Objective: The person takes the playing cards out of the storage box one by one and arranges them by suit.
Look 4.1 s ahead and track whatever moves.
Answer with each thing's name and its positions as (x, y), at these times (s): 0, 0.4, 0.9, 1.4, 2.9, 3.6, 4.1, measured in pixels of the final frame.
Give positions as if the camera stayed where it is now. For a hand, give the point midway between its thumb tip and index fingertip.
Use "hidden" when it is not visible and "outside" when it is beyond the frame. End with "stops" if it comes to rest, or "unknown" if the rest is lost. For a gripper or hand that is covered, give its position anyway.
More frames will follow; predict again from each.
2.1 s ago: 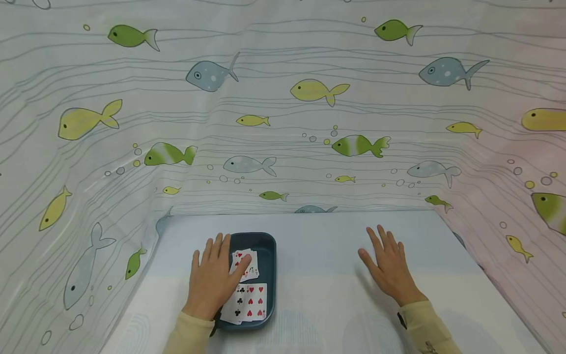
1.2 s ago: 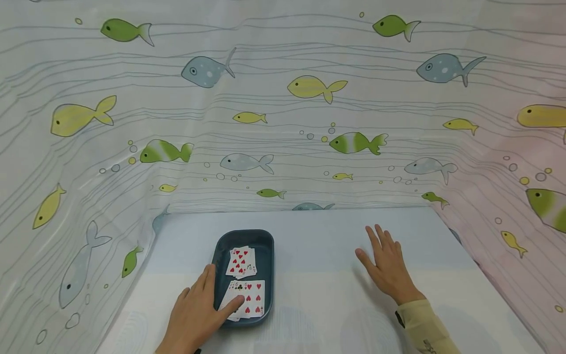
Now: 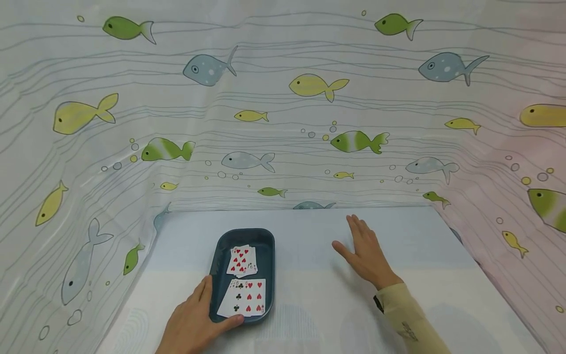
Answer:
right hand: (337, 231) (321, 220) (292, 209) (263, 215) (229, 245) (230, 256) (232, 259)

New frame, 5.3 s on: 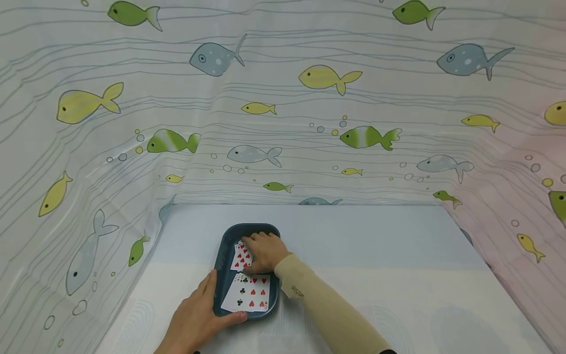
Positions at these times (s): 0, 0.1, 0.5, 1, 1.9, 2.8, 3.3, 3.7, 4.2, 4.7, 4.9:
nine of hearts playing card: (243, 256) (243, 255) (242, 254) (242, 252) (253, 235) (298, 227) (306, 244) (309, 256) stops
right hand: (237, 256) (237, 255) (236, 253) (235, 251) (249, 234) (293, 229) (301, 248) (302, 257) (304, 260) (301, 256) (297, 250)

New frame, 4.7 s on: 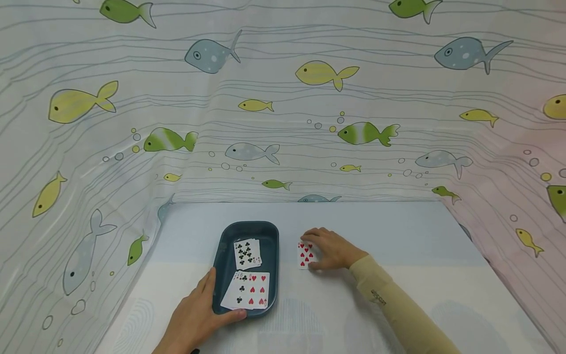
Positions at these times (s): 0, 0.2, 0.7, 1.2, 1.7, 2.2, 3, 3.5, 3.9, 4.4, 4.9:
right hand: (300, 253) (296, 248) (277, 232) (256, 225) (242, 226) (235, 235) (234, 249) (236, 253) stops

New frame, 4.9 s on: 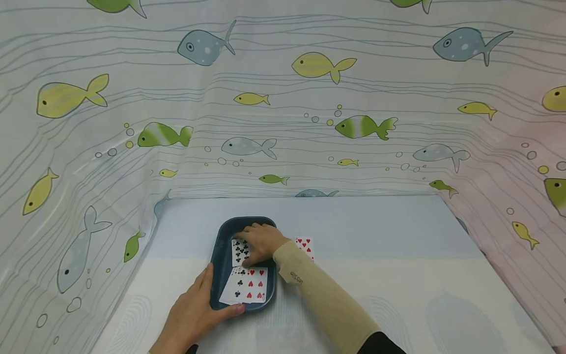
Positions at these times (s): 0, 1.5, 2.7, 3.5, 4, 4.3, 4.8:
nine of clubs playing card: (242, 252) (243, 248) (244, 241) (279, 226) (309, 229) (324, 240) (333, 249)
right hand: (232, 251) (233, 249) (233, 242) (270, 226) (301, 232) (316, 239) (325, 249)

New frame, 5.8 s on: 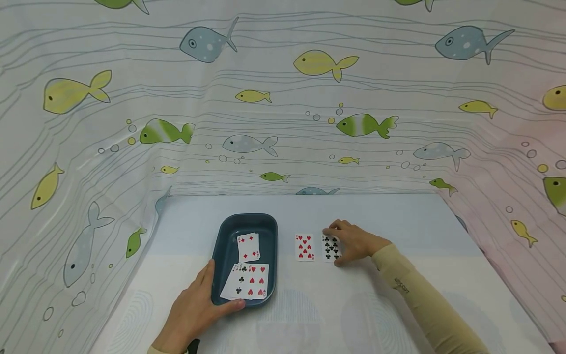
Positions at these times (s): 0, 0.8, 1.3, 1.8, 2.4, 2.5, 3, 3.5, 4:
right hand: (324, 249) (300, 225) (282, 221) (257, 223) (243, 229) (242, 230) (239, 240) (239, 245) (239, 246)

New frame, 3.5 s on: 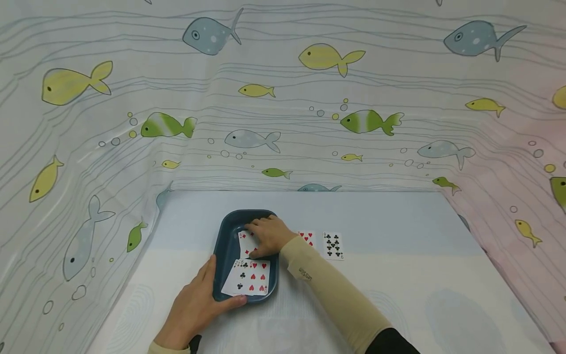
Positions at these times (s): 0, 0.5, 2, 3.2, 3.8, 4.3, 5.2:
four of diamonds playing card: (249, 244) (249, 244) (244, 238) (284, 233) (328, 227) (352, 238) (356, 245)
right hand: (241, 241) (241, 242) (233, 238) (275, 233) (321, 228) (345, 239) (348, 247)

